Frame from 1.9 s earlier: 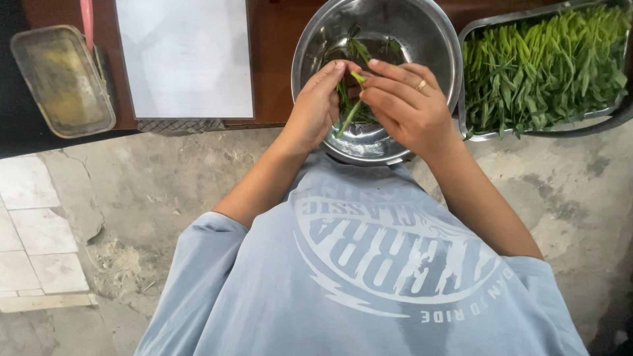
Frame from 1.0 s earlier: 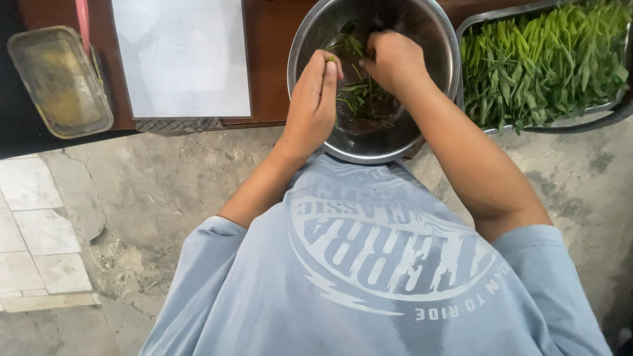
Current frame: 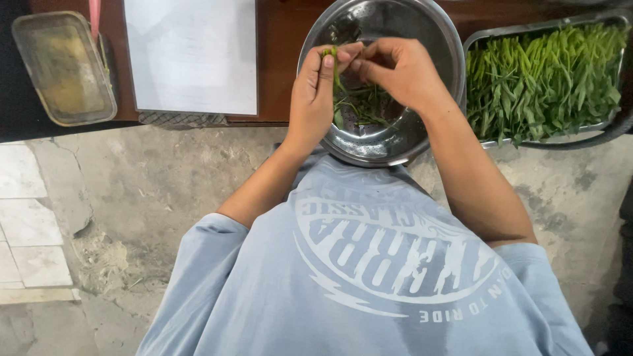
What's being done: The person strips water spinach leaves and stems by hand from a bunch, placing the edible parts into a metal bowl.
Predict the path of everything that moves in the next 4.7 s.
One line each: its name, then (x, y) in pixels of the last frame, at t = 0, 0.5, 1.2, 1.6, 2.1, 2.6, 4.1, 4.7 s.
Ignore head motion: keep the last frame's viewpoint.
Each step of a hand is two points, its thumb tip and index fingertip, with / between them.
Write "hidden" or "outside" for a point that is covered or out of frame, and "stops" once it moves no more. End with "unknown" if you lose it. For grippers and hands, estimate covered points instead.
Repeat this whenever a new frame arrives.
small bunch of water spinach: (335, 77) (324, 78) (338, 84) (345, 73) (341, 87) (345, 77) (350, 88) (333, 87)
left hand: (330, 56)/(347, 57) (318, 56)/(337, 52) (336, 56)/(352, 44) (348, 61)/(364, 55) (343, 62)/(361, 61) (345, 66)/(362, 52) (349, 69)/(366, 70) (334, 64)/(348, 63)
right hand: (357, 67)/(357, 66) (347, 53)/(347, 41) (375, 62)/(378, 56) (362, 70)/(371, 62) (388, 50)/(385, 42) (352, 76)/(348, 75) (360, 82)/(360, 74) (370, 93)/(370, 85)

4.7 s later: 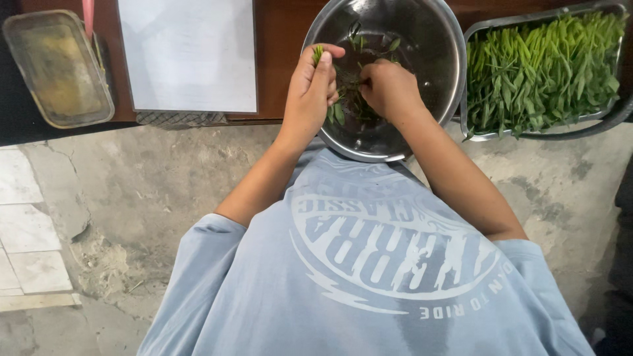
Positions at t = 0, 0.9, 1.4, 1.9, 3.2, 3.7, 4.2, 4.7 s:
small bunch of water spinach: (326, 81) (334, 71) (329, 80) (325, 78) (328, 78) (334, 77) (352, 78) (337, 85)
left hand: (326, 57)/(340, 56) (345, 61)/(342, 68) (333, 57)/(336, 67) (327, 54)/(333, 63) (328, 56)/(341, 61) (339, 57)/(351, 63) (357, 74)/(368, 82) (325, 51)/(342, 65)
right hand: (364, 87)/(364, 79) (360, 84)/(360, 66) (376, 56)/(380, 48) (367, 79)/(367, 75) (391, 90)/(390, 81) (388, 87)/(382, 78) (374, 69)/(383, 50) (385, 109)/(390, 102)

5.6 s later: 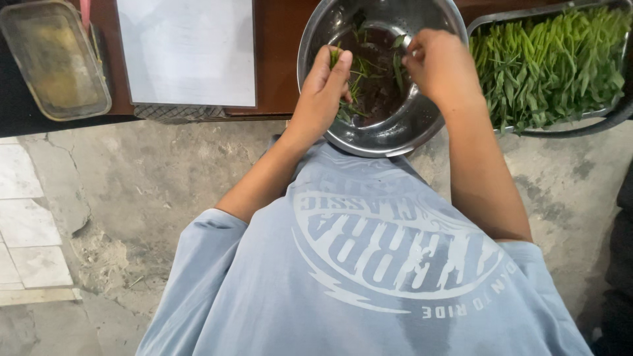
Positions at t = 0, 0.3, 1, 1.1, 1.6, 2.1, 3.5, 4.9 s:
small bunch of water spinach: (339, 77) (341, 77) (338, 78) (333, 76) (326, 76) (332, 73) (340, 76) (320, 73)
left hand: (344, 59)/(349, 68) (341, 55)/(352, 63) (327, 50)/(344, 51) (320, 43)/(336, 47) (320, 45)/(335, 46) (328, 44)/(341, 51) (333, 51)/(345, 54) (318, 46)/(326, 42)
right hand: (404, 59)/(410, 50) (399, 79)/(402, 76) (386, 65)/(391, 54) (389, 65)/(392, 55) (388, 70)/(391, 63) (395, 66)/(394, 56) (355, 98)/(358, 88) (384, 58)/(376, 44)

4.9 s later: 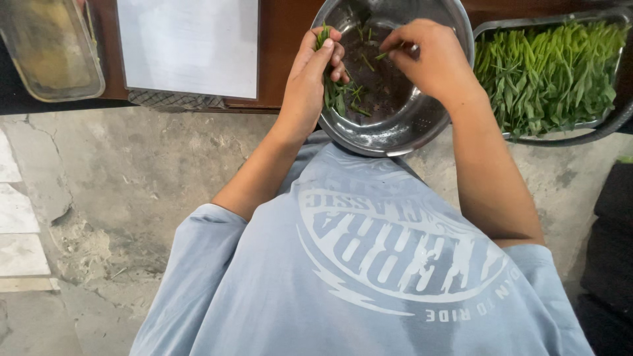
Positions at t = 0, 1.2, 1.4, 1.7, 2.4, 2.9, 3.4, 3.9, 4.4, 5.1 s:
small bunch of water spinach: (329, 71) (350, 71) (337, 71) (333, 72) (356, 80) (334, 77) (333, 70) (351, 89) (332, 81) (345, 75)
left hand: (330, 44)/(338, 40) (348, 43)/(359, 44) (325, 38)/(336, 38) (332, 44)/(343, 43) (359, 57)/(371, 62) (334, 47)/(347, 42) (339, 48)/(350, 47) (363, 66)/(374, 74) (337, 47)/(344, 58) (351, 55)/(355, 56)
right hand: (393, 60)/(387, 46) (367, 87)/(372, 73) (370, 105)/(369, 94) (360, 103)/(364, 95) (386, 94)/(381, 79) (359, 75)/(360, 62) (378, 75)/(378, 67) (369, 78)/(366, 65) (376, 91)/(373, 82) (359, 84)/(359, 82)

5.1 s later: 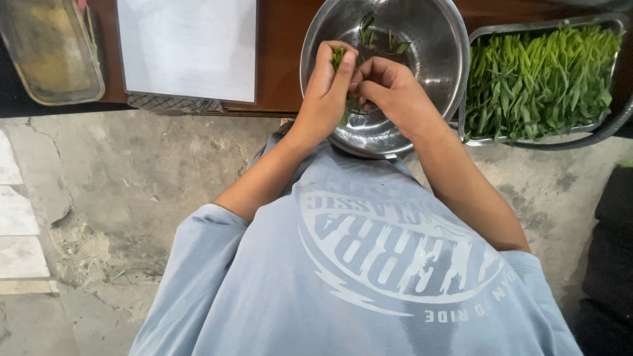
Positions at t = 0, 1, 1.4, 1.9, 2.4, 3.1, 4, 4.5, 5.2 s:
small bunch of water spinach: (342, 77) (324, 78) (353, 76) (342, 87) (302, 74) (316, 75) (331, 88) (349, 86) (349, 84)
left hand: (348, 58)/(351, 59) (324, 53)/(332, 53) (360, 68)/(366, 70) (343, 61)/(351, 68) (284, 38)/(297, 33) (325, 56)/(325, 48) (351, 62)/(364, 50) (366, 84)/(362, 32) (362, 79)/(363, 40)
right hand: (356, 86)/(356, 84) (385, 57)/(391, 50) (378, 95)/(372, 83) (403, 29)/(403, 21) (381, 67)/(377, 52) (361, 72)/(361, 62) (366, 76)/(364, 68) (366, 60)/(362, 58) (362, 97)/(364, 89)

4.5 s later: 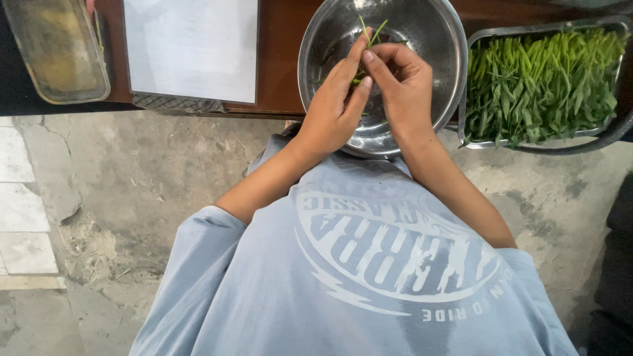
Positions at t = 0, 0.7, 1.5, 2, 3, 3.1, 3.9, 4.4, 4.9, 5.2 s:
small bunch of water spinach: (350, 83) (355, 83) (457, 92) (562, 85) (609, 91) (617, 90) (512, 58) (503, 60) stops
short water spinach stem with leaf: hidden hidden (313, 69) (313, 69) (313, 69) (313, 69) (313, 69) (316, 63) (320, 58) (347, 62)
left hand: (368, 82)/(363, 29) (365, 77)/(366, 38) (408, 73)/(430, 61) (504, 49)/(513, 40) (524, 30)/(519, 35) (520, 55)/(507, 38) (445, 138)/(455, 134) (327, 74)/(339, 63) (306, 65)/(308, 51) (328, 53)/(330, 35)
right hand: (369, 58)/(365, 56) (364, 95)/(366, 87) (393, 110)/(398, 74) (513, 99)/(520, 78) (534, 100)/(539, 93) (517, 85)/(526, 85) (463, 63)/(469, 49) (471, 42)/(473, 26) (330, 70)/(324, 60) (365, 58)/(364, 49)

